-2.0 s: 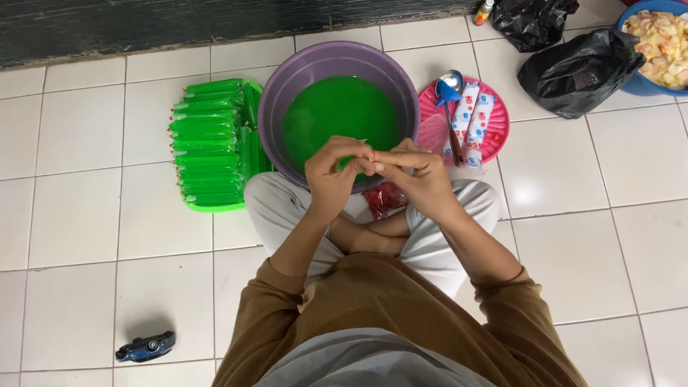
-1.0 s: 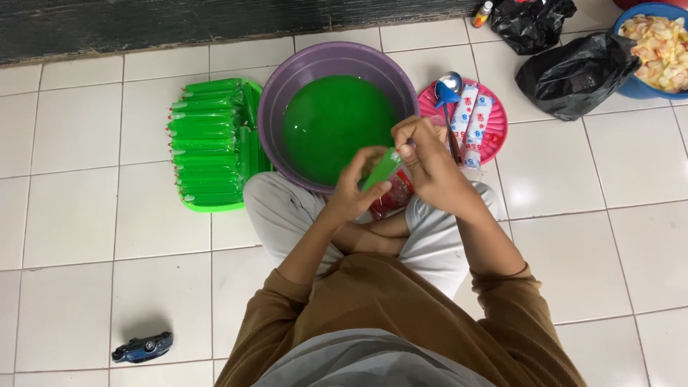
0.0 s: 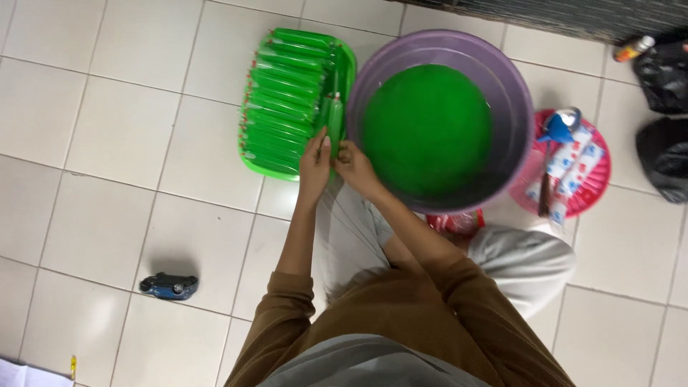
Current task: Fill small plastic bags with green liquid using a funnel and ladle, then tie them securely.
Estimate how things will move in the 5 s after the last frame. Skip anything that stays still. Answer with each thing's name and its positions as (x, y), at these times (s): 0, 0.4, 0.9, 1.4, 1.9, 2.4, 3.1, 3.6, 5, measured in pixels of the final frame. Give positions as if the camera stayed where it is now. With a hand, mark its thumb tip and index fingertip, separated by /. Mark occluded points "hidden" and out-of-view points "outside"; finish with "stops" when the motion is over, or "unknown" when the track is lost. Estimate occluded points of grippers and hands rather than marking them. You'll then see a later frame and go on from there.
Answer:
tied plastic tube of green liquid: (334, 127) (329, 52) (343, 57) (355, 75) hidden hidden hidden hidden hidden
narrow clear plastic bag: hidden hidden hidden hidden hidden hidden hidden (569, 221) (483, 237)
left hand: (327, 140)/(326, 126) (321, 71)/(322, 73) (317, 66)/(323, 72) (339, 119)/(357, 115) (500, 198)/(508, 199) (556, 217)/(547, 219) (556, 220)/(558, 218) (570, 224)/(556, 223) (483, 242)/(485, 233)
right hand: (330, 160)/(337, 144) (323, 74)/(332, 69) (323, 71)/(329, 62) (361, 137)/(366, 121) (489, 210)/(494, 194) (551, 226)/(560, 218) (562, 214)/(564, 211) (559, 227)/(559, 229) (488, 233)/(487, 228)

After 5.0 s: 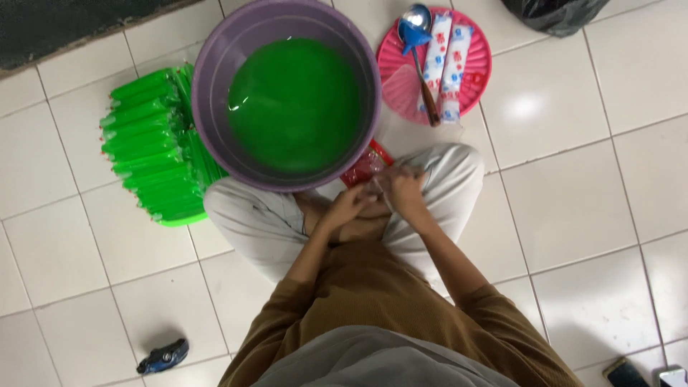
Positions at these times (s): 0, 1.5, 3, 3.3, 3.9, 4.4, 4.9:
narrow clear plastic bag: (378, 190) (317, 231) (314, 215) (318, 213) (351, 240) (369, 200) (343, 185)
blue plastic funnel: (413, 35) (363, 145) (325, 183) (333, 177) (385, 180) (381, 158) (314, 137)
left hand: (374, 198)/(376, 188) (317, 205)/(316, 180) (323, 199)/(312, 175) (327, 192)/(322, 177) (373, 191)/(359, 161) (377, 162)/(368, 158) (326, 158)/(288, 134)
right hand: (384, 184)/(383, 178) (384, 165)/(386, 160) (345, 198)/(341, 197) (352, 194)/(349, 194) (420, 180)/(405, 185) (426, 112)/(440, 104) (454, 93)/(456, 93)

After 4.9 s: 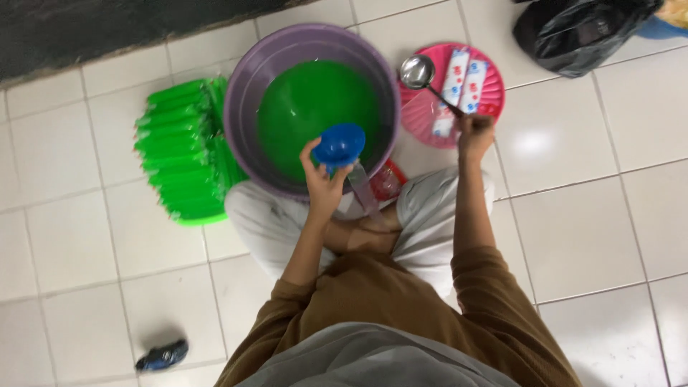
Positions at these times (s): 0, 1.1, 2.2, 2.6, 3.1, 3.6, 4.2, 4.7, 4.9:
narrow clear plastic bag: (363, 191) (288, 213) (299, 213) stops
blue plastic funnel: (340, 145) (266, 183) (280, 183) stops
metal ladle with wooden handle: (440, 97) (352, 130) (341, 133) (359, 129) (337, 150) (333, 182) (353, 128) (357, 140) (335, 158)
left hand: (349, 165)/(316, 140) (281, 195)/(246, 179) (289, 195)/(263, 177) stops
right hand: (470, 117)/(471, 117) (361, 149)/(361, 147) (352, 155)/(349, 152) (363, 149)/(359, 146) (340, 169)/(336, 167) (339, 187)/(336, 186) (360, 156)/(357, 155) (355, 160)/(353, 158) (341, 173)/(338, 169)

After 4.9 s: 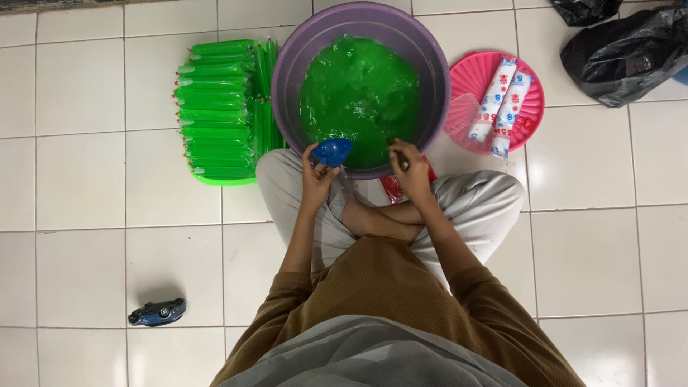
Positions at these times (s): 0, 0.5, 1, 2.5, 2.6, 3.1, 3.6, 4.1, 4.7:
narrow clear plastic bag: (345, 185) (344, 183) (345, 184) (361, 164) (364, 158) (368, 88) (363, 90) (357, 97) (349, 103)
blue plastic funnel: (331, 153) (330, 153) (331, 153) (372, 114) (374, 102) (372, 43) (364, 35) (361, 41) (351, 48)
metal ladle with wooden handle: (387, 138) (395, 151) (414, 123) (432, 104) (436, 99) (425, 92) (455, 82) (427, 119) (419, 136)
left hand: (340, 167)/(317, 142) (338, 167)/(315, 143) (338, 166)/(317, 142) (371, 124)/(359, 95) (374, 113)/(359, 83) (372, 63)/(350, 34) (362, 62)/(340, 32) (358, 68)/(337, 40) (350, 74)/(328, 45)
right hand: (391, 152)/(390, 148) (416, 165)/(409, 158) (423, 137)/(420, 133) (480, 100)/(472, 96) (483, 99)/(473, 97) (431, 168)/(438, 164) (458, 155)/(458, 149) (430, 145)/(433, 141) (452, 132)/(452, 137)

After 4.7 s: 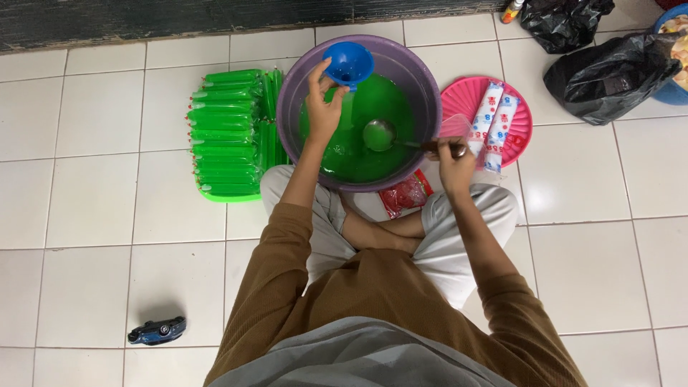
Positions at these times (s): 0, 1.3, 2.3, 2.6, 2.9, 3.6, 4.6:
narrow clear plastic bag: (346, 113) (360, 129) (347, 127) (350, 128) (365, 132) (465, 130) (475, 119)
blue plastic funnel: (347, 65) (362, 86) (343, 84) (349, 83) (368, 86) (481, 96) (524, 76)
metal ladle with wooden handle: (412, 144) (441, 74) (412, 130) (386, 125) (400, 120) (483, 128) (481, 108)
left hand: (347, 87)/(327, 61) (360, 101)/(344, 77) (346, 102)/(323, 76) (349, 102)/(327, 75) (358, 106)/(345, 79) (457, 116)/(454, 85) (477, 108)/(473, 74)
right hand: (442, 139)/(442, 144) (505, 56)/(501, 70) (432, 129)/(431, 130) (392, 142)/(393, 139) (404, 168)/(403, 144) (482, 145)/(489, 145) (527, 98)/(534, 97)

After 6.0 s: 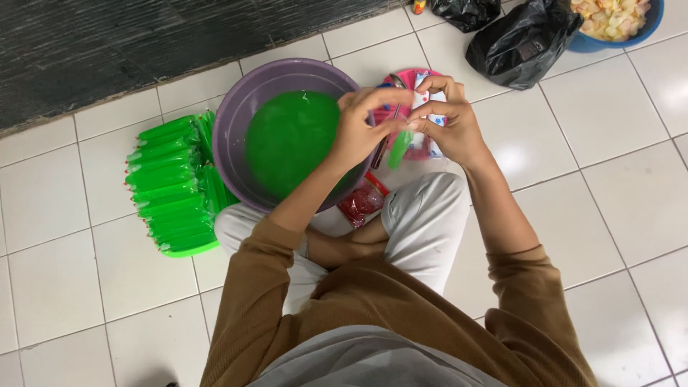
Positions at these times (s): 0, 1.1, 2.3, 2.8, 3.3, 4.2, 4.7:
narrow clear plastic bag: (399, 146) hidden (386, 151) (336, 143) (363, 163) (352, 242) (345, 203)
small red rubber band: hidden (462, 128) (394, 126) (348, 112) hidden hidden hidden
left hand: (417, 127)/(412, 96) (442, 125)/(440, 126) (393, 140)/(389, 140) (336, 118)/(333, 116) (387, 133)/(384, 139) (373, 177)/(365, 180) (336, 166)/(330, 174)
right hand: (406, 124)/(409, 118) (462, 132)/(464, 129) (402, 127)/(397, 122) (396, 108)/(386, 107) (375, 174)/(377, 197) (431, 147)/(396, 164) (357, 147)/(346, 148)

